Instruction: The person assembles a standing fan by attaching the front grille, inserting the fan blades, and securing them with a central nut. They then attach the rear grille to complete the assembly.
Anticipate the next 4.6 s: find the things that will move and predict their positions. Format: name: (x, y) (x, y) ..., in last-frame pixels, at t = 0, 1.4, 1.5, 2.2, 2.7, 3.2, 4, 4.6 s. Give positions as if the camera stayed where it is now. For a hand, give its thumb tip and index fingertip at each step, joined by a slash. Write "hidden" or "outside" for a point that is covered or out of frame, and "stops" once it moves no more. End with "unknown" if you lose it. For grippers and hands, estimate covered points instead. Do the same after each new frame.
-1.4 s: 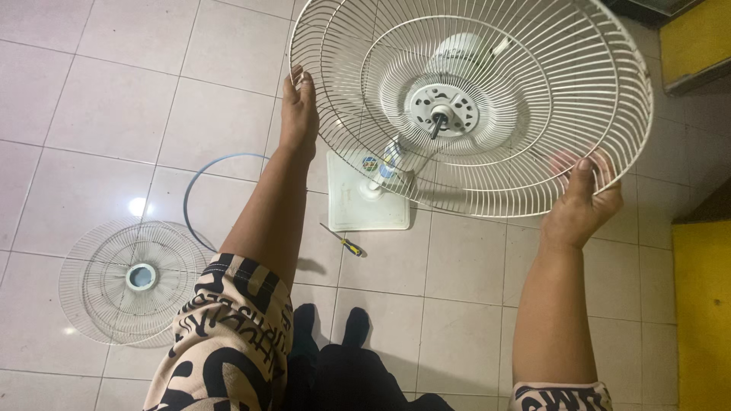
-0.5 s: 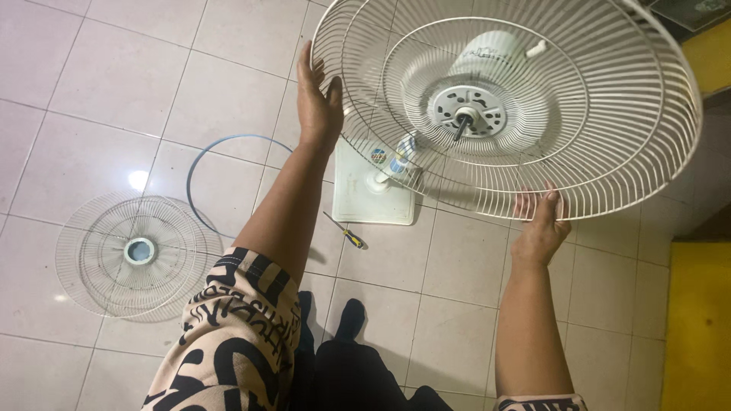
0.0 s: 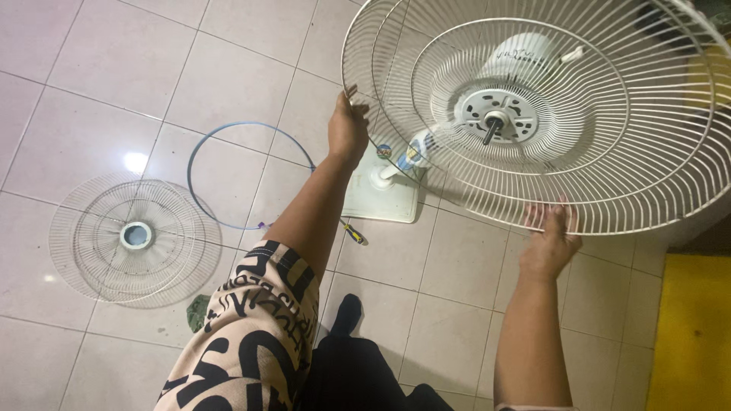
white wire rear fan grille: (511, 105) (519, 102) (519, 99) (504, 80) (494, 80) (504, 75) (498, 72) (495, 70)
left hand: (357, 109)/(354, 88) (386, 111)/(353, 93) (385, 115)/(352, 100) (492, 117)/(480, 107) (476, 104)/(463, 108) (481, 113)/(474, 110) (442, 131)/(445, 91) (432, 141)/(444, 87)
right hand: (556, 208)/(565, 198) (605, 202)/(607, 200) (612, 196)/(614, 196) (615, 182)/(613, 186) (562, 191)/(637, 209) (483, 97)/(504, 64) (466, 113)/(501, 69) (472, 114)/(503, 65)

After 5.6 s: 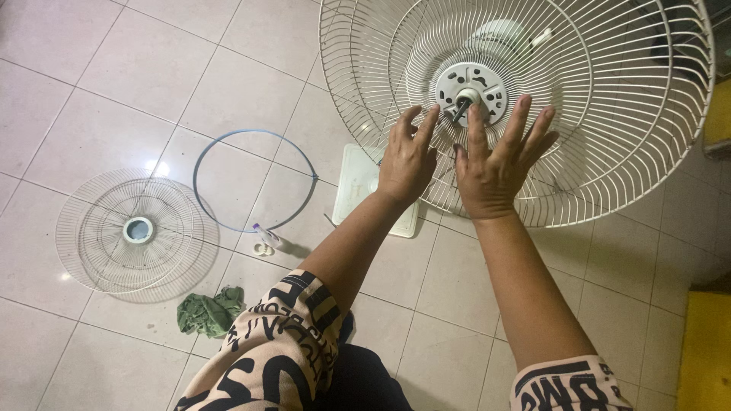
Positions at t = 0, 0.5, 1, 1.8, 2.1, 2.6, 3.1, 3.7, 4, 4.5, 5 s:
white wire rear fan grille: (484, 82) (480, 81) (485, 30) (485, 30) (485, 30) (485, 30) (485, 30) (485, 30) (485, 30) (485, 30) (502, 98)
white ribbed plastic lock nut: (259, 249) (259, 249) (259, 249) (259, 249) (259, 249) (258, 246) (256, 243) (246, 197) (356, 132) (445, 83) (446, 74)
left hand: (425, 153)/(434, 106) (415, 153)/(424, 105) (392, 162)/(400, 117) (216, 251)/(195, 224) (211, 257)/(194, 234) (224, 265)/(207, 246) (228, 261)/(212, 243) (257, 207)/(254, 198) (350, 153)/(337, 125) (361, 112)/(294, 89) (347, 103)/(352, 99)
right hand: (457, 146)/(476, 110) (448, 157)/(472, 115) (429, 168)/(451, 138) (291, 255)/(281, 234) (282, 261)/(279, 253) (276, 243)/(265, 235) (268, 251)/(258, 237) (260, 215)/(246, 184) (356, 156)/(372, 115) (430, 107)/(464, 72) (434, 101)/(469, 65)

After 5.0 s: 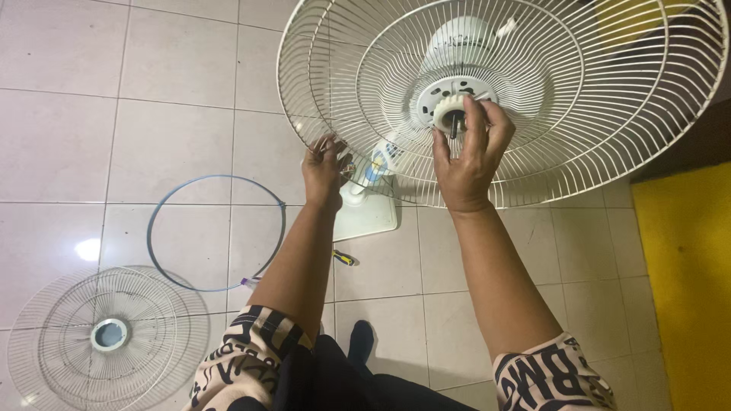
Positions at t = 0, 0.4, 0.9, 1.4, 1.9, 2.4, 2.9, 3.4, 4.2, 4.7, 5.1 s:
white wire rear fan grille: (472, 91) (477, 86) (474, 83) (476, 76) (475, 82) (476, 80) (480, 74) stops
white ribbed plastic lock nut: (452, 115) (455, 111) (453, 108) (456, 99) (453, 108) (452, 106) (458, 100) (449, 102) (447, 97) stops
left hand: (332, 142)/(334, 136) (338, 149)/(340, 142) (337, 150)/(339, 143) (338, 152)/(341, 144) (338, 152)/(339, 144) (324, 129)/(328, 121) (332, 136)/(335, 131) (316, 113)/(320, 108) (324, 127)/(329, 122) (324, 121)/(327, 115) (323, 121)/(326, 115)
right hand: (434, 131)/(467, 97) (430, 125)/(475, 92) (433, 120)/(455, 86) (427, 115)/(482, 83) (425, 123)/(458, 87) (435, 121)/(461, 87) (429, 113)/(484, 85) (447, 122)/(453, 77) (437, 114)/(449, 81) (434, 116)/(463, 75) (433, 117)/(474, 73)

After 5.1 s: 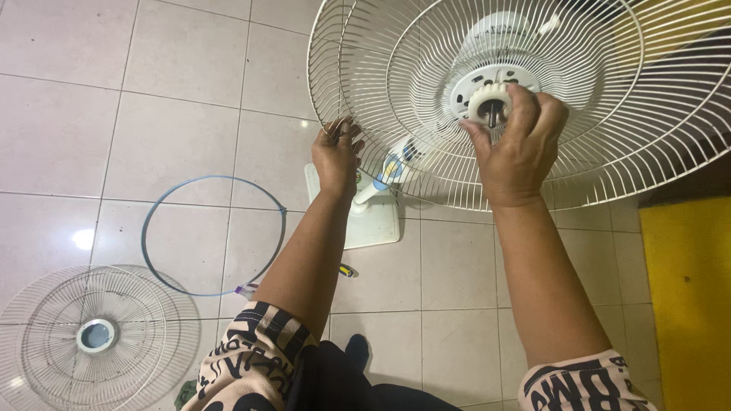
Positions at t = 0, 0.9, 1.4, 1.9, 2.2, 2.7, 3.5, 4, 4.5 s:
white ribbed plastic lock nut: (490, 105) (488, 110) (486, 110) (483, 117) (485, 110) (486, 103) (481, 106) (471, 110) (471, 111)
left hand: (347, 124)/(350, 118) (347, 128)/(349, 121) (347, 132)/(351, 125) (347, 133)/(351, 128) (347, 133)/(351, 129) (347, 135)/(351, 128) (356, 166)/(323, 158) (454, 133)/(460, 94) (457, 134)/(467, 92)
right hand: (463, 126)/(512, 84) (462, 128)/(489, 98) (452, 126)/(513, 93) (455, 122)/(506, 99) (452, 119)/(506, 96) (455, 112)/(507, 97) (452, 104)/(491, 126) (452, 126)/(483, 124) (477, 147)/(492, 113)

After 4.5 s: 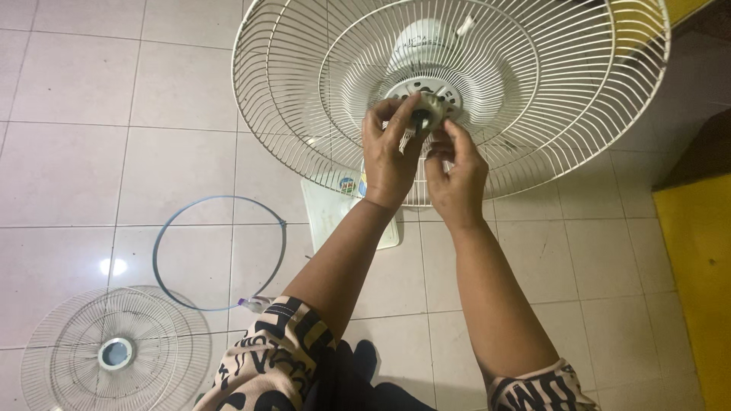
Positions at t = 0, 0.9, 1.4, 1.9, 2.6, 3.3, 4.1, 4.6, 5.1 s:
left hand: (421, 135)/(418, 94) (410, 125)/(407, 102) (410, 126)/(406, 107) (411, 123)/(398, 110) (413, 126)/(406, 108) (418, 125)/(414, 101) (413, 125)/(413, 105) (414, 122)/(416, 100) (415, 128)/(418, 105)
right hand: (438, 146)/(447, 111) (436, 121)/(440, 107) (434, 121)/(443, 110) (431, 121)/(439, 105) (428, 129)/(412, 104) (434, 125)/(432, 98) (437, 119)/(444, 95) (436, 120)/(439, 108) (428, 117)/(443, 100)

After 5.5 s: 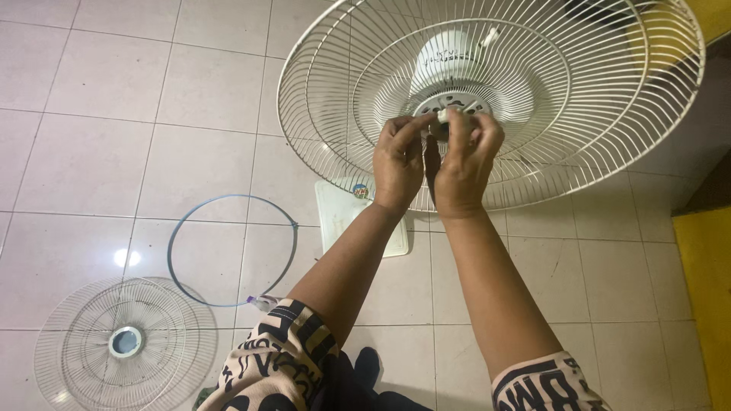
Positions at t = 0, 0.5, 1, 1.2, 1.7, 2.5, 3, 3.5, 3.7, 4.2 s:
white wire rear fan grille: (468, 97) (468, 97) (468, 97) (468, 97) (468, 97) (468, 97) (426, 103) (418, 102) (418, 96) (429, 98)
white ribbed plastic lock nut: (449, 118) (445, 119) (442, 116) (443, 115) (442, 114) (423, 116) (414, 115) (411, 115) (412, 112) (420, 118)
left hand: (419, 136)/(431, 115) (432, 142)/(422, 122) (430, 132)/(426, 113) (428, 127)/(426, 108) (425, 115)/(431, 103) (416, 128)/(411, 114) (423, 129)/(418, 99) (430, 127)/(421, 99) (430, 126)/(406, 94) (438, 131)/(422, 98)
right hand: (447, 129)/(459, 111) (418, 126)/(465, 125) (453, 126)/(463, 120) (449, 128)/(456, 127) (447, 123)/(458, 112) (571, 133)/(660, 123) (591, 105)/(586, 95) (581, 105)/(578, 95) (584, 107)/(583, 93) (480, 160)/(488, 156)

